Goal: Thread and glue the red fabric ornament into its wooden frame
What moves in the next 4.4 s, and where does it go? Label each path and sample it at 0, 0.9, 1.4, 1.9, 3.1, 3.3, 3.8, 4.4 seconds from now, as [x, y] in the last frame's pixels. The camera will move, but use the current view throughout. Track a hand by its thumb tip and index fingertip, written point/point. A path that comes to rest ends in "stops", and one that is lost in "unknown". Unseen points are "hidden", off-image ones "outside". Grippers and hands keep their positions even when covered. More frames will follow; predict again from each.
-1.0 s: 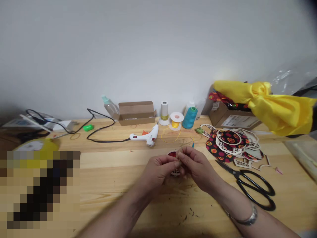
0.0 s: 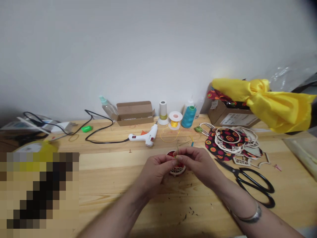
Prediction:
left hand: [179, 160]/[180, 164] [180, 161]/[180, 163] [179, 161]/[180, 162] [175, 157]/[176, 159] [165, 153]/[163, 147] [178, 165]/[176, 148] [175, 161]/[181, 158] [165, 154]/[167, 144]
right hand: [176, 157]/[173, 157] [178, 156]/[179, 162] [177, 156]/[180, 162] [179, 154]/[182, 161] [178, 154]/[183, 159] [177, 157]/[182, 161] [177, 158]/[180, 163] [177, 156]/[180, 160]

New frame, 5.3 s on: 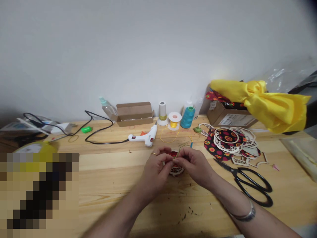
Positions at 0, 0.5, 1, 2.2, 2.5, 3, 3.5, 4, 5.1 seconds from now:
left hand: [173, 161]/[178, 163] [178, 160]/[180, 163] [177, 162]/[176, 166] [172, 154]/[174, 157] [172, 154]/[172, 156] [177, 160]/[179, 163] [180, 163]/[182, 166] [179, 163]/[181, 167] [177, 158]/[179, 162]
right hand: [176, 159]/[178, 163] [175, 159]/[179, 162] [174, 161]/[179, 163] [171, 174]/[171, 176] [174, 177]/[173, 179] [175, 156]/[173, 158] [176, 156]/[179, 159] stops

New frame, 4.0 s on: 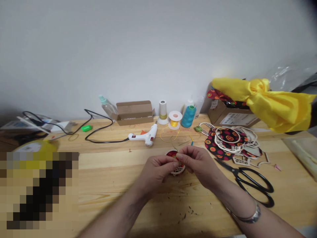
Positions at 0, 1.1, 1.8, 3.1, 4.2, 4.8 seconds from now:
left hand: [180, 162]/[182, 167] [177, 157]/[179, 161] [177, 165]/[179, 166] [174, 157]/[177, 161] [177, 160]/[180, 164] [178, 162]/[178, 166]
right hand: [176, 155]/[179, 159] [177, 157]/[180, 160] [181, 150]/[184, 155] [177, 156]/[181, 160] [176, 157]/[179, 160] [174, 160]/[178, 162]

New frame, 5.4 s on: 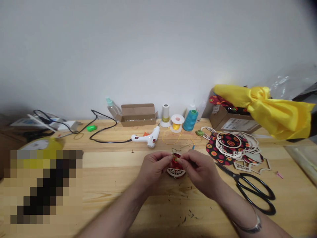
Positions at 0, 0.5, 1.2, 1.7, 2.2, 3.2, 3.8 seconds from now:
thin gold cord: [175, 153] [173, 155] [174, 155] [178, 158] [178, 159] [182, 158] [180, 157]
left hand: [174, 156]/[175, 159] [174, 156]/[175, 159] [178, 161]/[181, 165] [180, 161]/[182, 165] [181, 161]/[182, 165] [179, 166]/[181, 167] [176, 162]/[175, 152]
right hand: [180, 160]/[179, 165] [173, 177]/[173, 180] [176, 158]/[175, 157] [178, 155]/[180, 161] [177, 159]/[180, 162] [184, 152]/[185, 157] [180, 156]/[185, 162]

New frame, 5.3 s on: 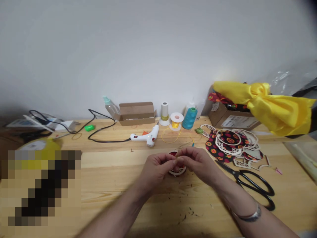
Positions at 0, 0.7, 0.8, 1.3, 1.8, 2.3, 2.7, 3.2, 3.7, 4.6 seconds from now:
thin gold cord: [176, 157] [171, 155] [172, 155] [177, 157] [179, 155] [181, 156] [186, 151] [176, 151] [176, 156] [178, 152]
left hand: [180, 160]/[181, 164] [173, 154]/[175, 155] [173, 154]/[174, 156] [180, 160]/[181, 163] [180, 160]/[182, 164] [181, 164]/[181, 168] [182, 167]/[181, 173] [177, 157]/[177, 161] [180, 160]/[180, 164] [171, 153]/[174, 156]
right hand: [178, 158]/[176, 160] [173, 173]/[173, 179] [173, 175]/[173, 180] [177, 155]/[179, 158] [179, 153]/[181, 158] [180, 151]/[183, 154] [191, 139]/[194, 143] [181, 149]/[178, 158] [176, 158]/[177, 160] [182, 150]/[185, 156]

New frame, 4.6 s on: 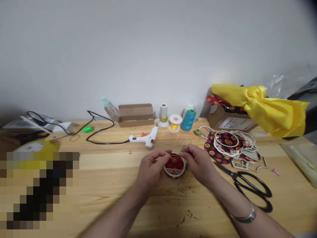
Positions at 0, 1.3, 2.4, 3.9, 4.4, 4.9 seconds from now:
left hand: [170, 155]/[173, 158] [179, 164]/[184, 160] [177, 163]/[177, 168] [173, 157]/[170, 161] [174, 157]/[174, 159] [178, 159]/[180, 162]
right hand: [181, 152]/[184, 158] [178, 157]/[180, 163] [176, 162]/[181, 164] unknown

